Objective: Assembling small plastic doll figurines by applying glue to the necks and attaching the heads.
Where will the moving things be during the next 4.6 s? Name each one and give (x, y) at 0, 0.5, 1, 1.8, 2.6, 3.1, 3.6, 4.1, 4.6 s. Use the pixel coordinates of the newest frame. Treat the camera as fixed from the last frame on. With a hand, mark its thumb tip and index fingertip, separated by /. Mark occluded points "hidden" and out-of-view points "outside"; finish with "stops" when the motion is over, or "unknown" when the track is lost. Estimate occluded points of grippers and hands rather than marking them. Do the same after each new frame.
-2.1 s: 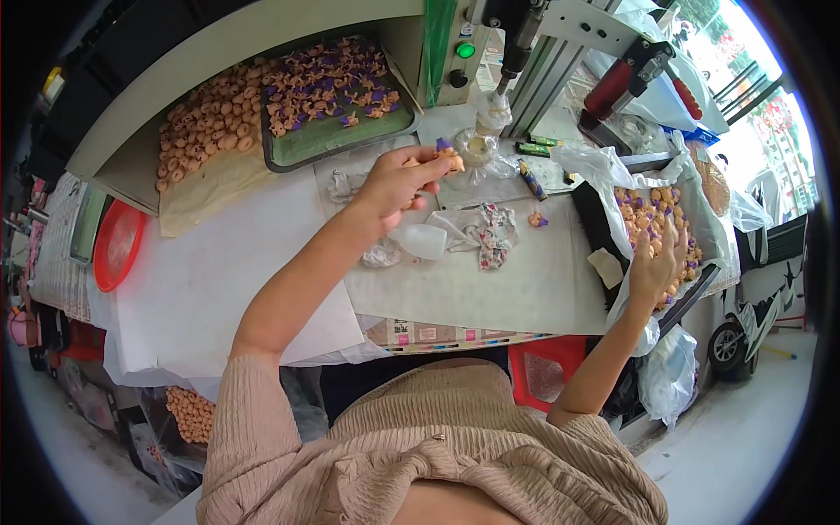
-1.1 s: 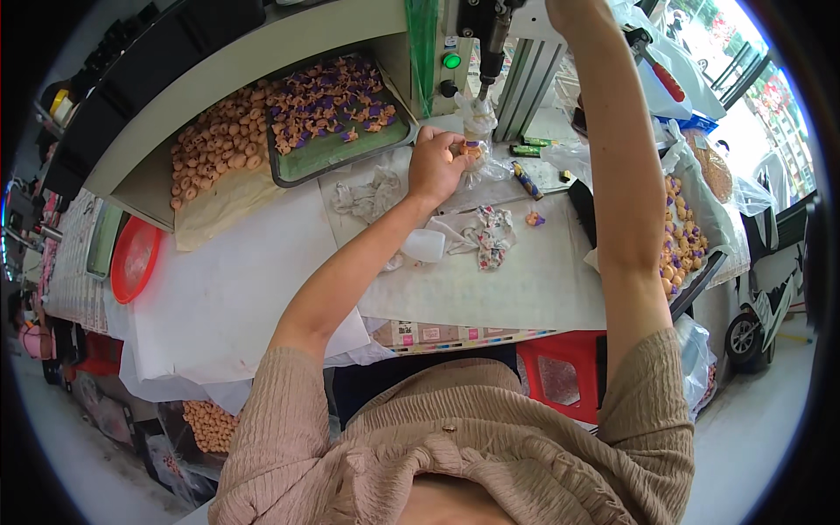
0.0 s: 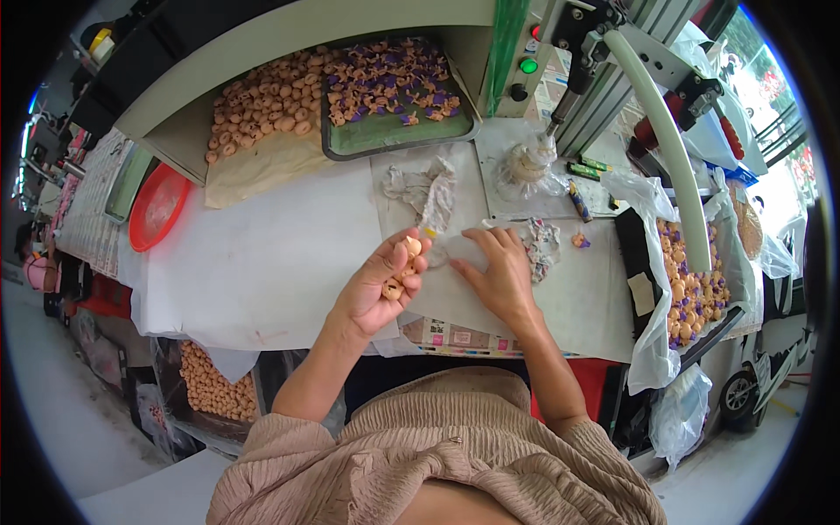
white glue bottle with yellow nozzle: (462, 249) (506, 269) (498, 289) (501, 300) (498, 299) (503, 304) (499, 278) (458, 239) (464, 240)
peach doll head: (411, 247) (414, 264) (419, 274) (423, 275) (423, 276) (421, 275) (420, 274) (363, 255) (333, 273)
peach doll head: (404, 270) (403, 290) (409, 298) (412, 297) (411, 297) (410, 297) (410, 296) (355, 282) (324, 302)
peach doll head: (391, 290) (390, 306) (398, 312) (403, 311) (401, 312) (400, 311) (400, 311) (347, 299) (315, 321)
left hand: (396, 247)/(415, 231) (395, 257)/(419, 259) (402, 264)/(424, 267) (407, 267)/(429, 265) (407, 268)/(431, 263) unknown
right hand: (462, 263)/(471, 234) (476, 287)/(500, 261) (461, 303)/(482, 278) (465, 307)/(489, 286) (460, 308)/(484, 284) (468, 313)/(491, 290) (476, 288)/(496, 269) (436, 235)/(444, 218) (392, 113)/(379, 103)

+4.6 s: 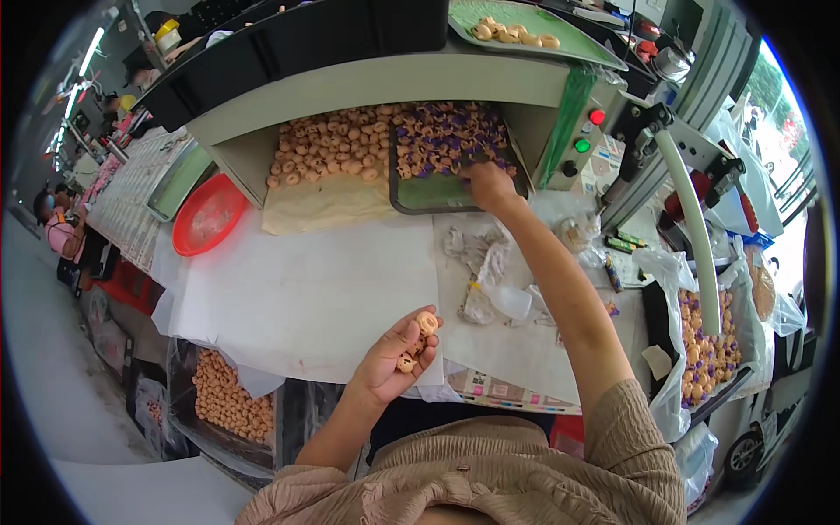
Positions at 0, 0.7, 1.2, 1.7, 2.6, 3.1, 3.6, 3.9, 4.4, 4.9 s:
long pale press lever: (696, 223) (696, 223) (696, 223) (692, 127) hidden hidden hidden hidden (716, 201) (690, 219)
doll figurine with purple outfit: hidden hidden hidden (581, 248) (618, 256) (690, 321) hidden hidden hidden hidden
peach doll head: (427, 323) (459, 310) (489, 324) (504, 315) (510, 283) (587, 247) (596, 245) (596, 248) hidden hidden
peach doll head: (416, 346) hidden hidden (486, 336) (489, 310) hidden hidden hidden hidden (516, 259)
peach doll head: (406, 362) (439, 346) (467, 355) (476, 349) (481, 317) hidden hidden hidden hidden (496, 290)
purple and peach doll body: hidden (475, 306) (500, 322) (513, 303) (513, 267) (588, 234) (598, 237) (598, 240) hidden hidden
left hand: (410, 322)/(429, 308) (450, 315)/(460, 297) (483, 328)/(488, 312) (494, 313)/(502, 306) (506, 281)/(513, 273) (593, 252)/(588, 251) (597, 250)/(593, 235) (593, 250)/(592, 235) (588, 249)/(584, 233) (508, 248)/(524, 250)
right hand: (471, 185)/(460, 173) (476, 309)/(476, 297) (503, 323)/(506, 316) (696, 203)/(703, 178) (610, 268)/(604, 256) (685, 309)/(694, 296) (650, 293)/(654, 278) (691, 183)/(698, 168) (741, 221)/(730, 200) (548, 301)/(554, 280)

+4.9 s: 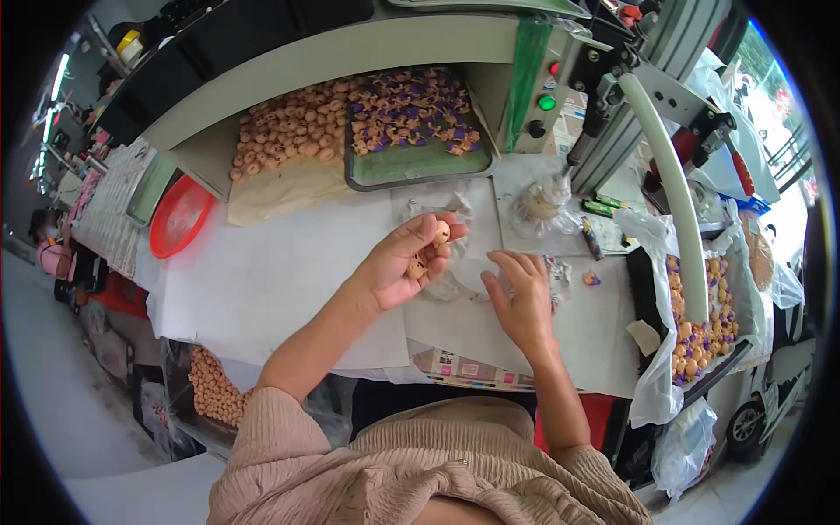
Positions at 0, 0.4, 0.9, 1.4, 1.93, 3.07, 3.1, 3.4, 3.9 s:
white glue bottle with yellow nozzle: (472, 273) (473, 276) (511, 292) (506, 300) (500, 302) (507, 312) (506, 312) (509, 312) (488, 282)
peach doll head: (438, 232) (392, 275) (413, 291) (420, 296) (422, 297) (426, 296) (425, 296) (419, 295) (407, 293)
peach doll head: (416, 269) (374, 313) (394, 330) (398, 330) (400, 328) (404, 330) (403, 330) (398, 329) (388, 327)
left hand: (427, 219)/(449, 220) (383, 275)/(397, 254) (405, 294)/(416, 273) (404, 291)/(425, 282) (404, 288)/(428, 285) (410, 293)/(428, 281) (410, 293)/(428, 281) unknown
right hand: (490, 277)/(497, 253) (461, 296)/(472, 270) (468, 307)/(493, 286) (461, 312)/(482, 294) (460, 313)/(477, 295) (467, 318)/(487, 302) (466, 318)/(485, 301) (468, 318)/(486, 303) (466, 286)/(482, 272)

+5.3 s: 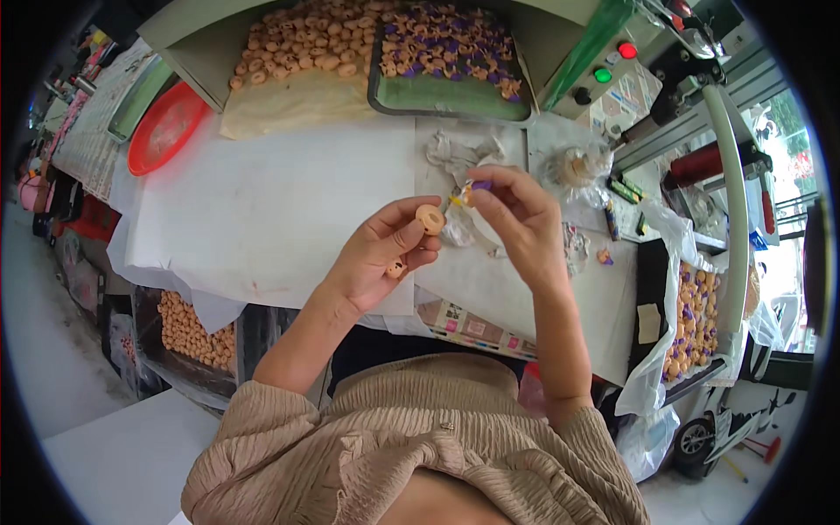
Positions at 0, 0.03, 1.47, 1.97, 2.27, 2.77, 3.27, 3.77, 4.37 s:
peach doll head: (429, 219) (435, 222) (486, 273) (496, 255) (528, 262) (493, 236) (573, 220) (627, 203) (626, 207)
peach doll head: (395, 268) (402, 270) hidden (450, 289) (483, 297) (452, 278) (535, 252) hidden hidden
purple and peach doll body: (474, 189) (477, 201) (500, 272) (510, 246) (540, 247) (503, 218) (577, 203) (632, 195) (631, 199)
left hand: (416, 226)/(434, 205) (424, 226)/(440, 205) (486, 272)/(490, 259) (488, 250)/(495, 249) (517, 255)/(522, 254) (484, 233)/(495, 225) (574, 222)/(573, 212) (628, 205)/(626, 190) (619, 210)/(623, 188)
right hand: (479, 189)/(477, 173) (479, 208)/(478, 189) (504, 277)/(513, 268) (683, 207)/(685, 186) unknown

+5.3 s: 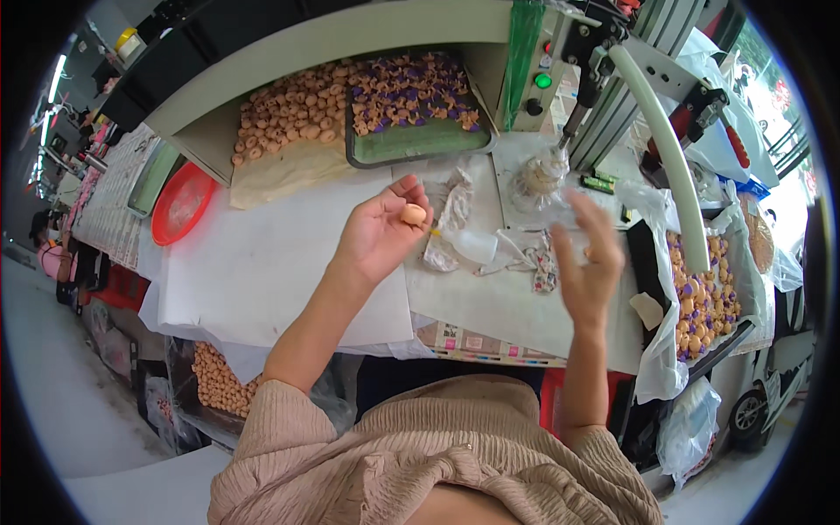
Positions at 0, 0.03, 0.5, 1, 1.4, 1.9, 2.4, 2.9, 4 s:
white glue bottle with yellow nozzle: (474, 245) (474, 245) (470, 246) (504, 255) (502, 279) (488, 283) (494, 289) (486, 286) (475, 267)
peach doll head: (412, 214) (410, 218) (396, 250) (406, 261) (420, 268) (419, 270) (420, 270) (420, 270) (408, 265)
left hand: (407, 200)/(414, 182) (406, 206)/(412, 186) (384, 247)/(397, 234) (398, 262)/(411, 243) (407, 269)/(425, 256) (402, 263)/(427, 260) (403, 263)/(426, 261) (404, 263)/(426, 259) (392, 263)/(412, 251)
right hand: (566, 228)/(580, 195) (542, 239)/(549, 210) (465, 261)/(473, 235) (475, 268)/(488, 252) (465, 288)/(485, 267) (456, 290)/(474, 271) (463, 294)/(482, 276) (457, 292)/(476, 276) (463, 272)/(481, 260)

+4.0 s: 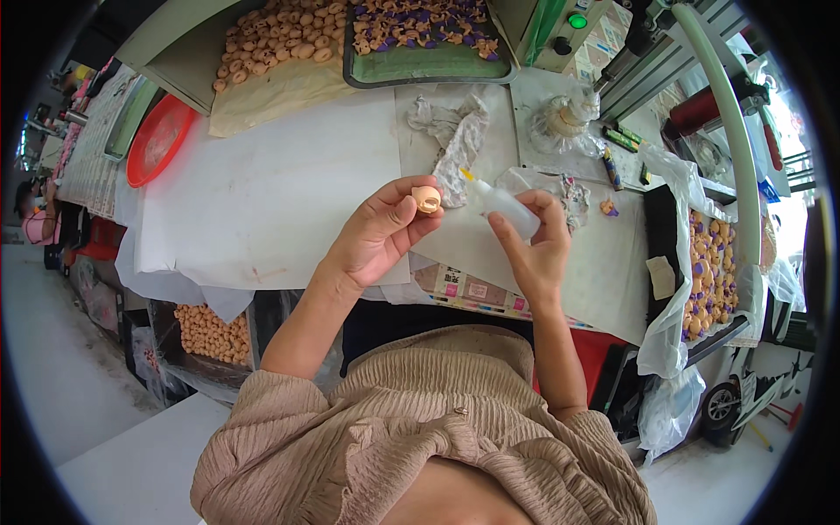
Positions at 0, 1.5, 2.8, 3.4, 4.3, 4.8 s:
white glue bottle with yellow nozzle: (508, 210) (488, 192) stops
peach doll head: (427, 199) (343, 174) (417, 194) (438, 212) (457, 206) (476, 207)
purple and peach doll body: (487, 50) (465, 21) (430, 190) (451, 210) (470, 193) (494, 190)
left hand: (407, 196)/(432, 182) (327, 185)/(343, 155) (399, 191)/(421, 172) (433, 213)/(446, 195) (449, 201)/(459, 194) (461, 202)/(478, 195)
right hand: (497, 215)/(517, 202) (485, 33)/(482, 27) (437, 205)/(434, 183) (465, 229)/(461, 213) (626, 117)/(636, 97) unknown

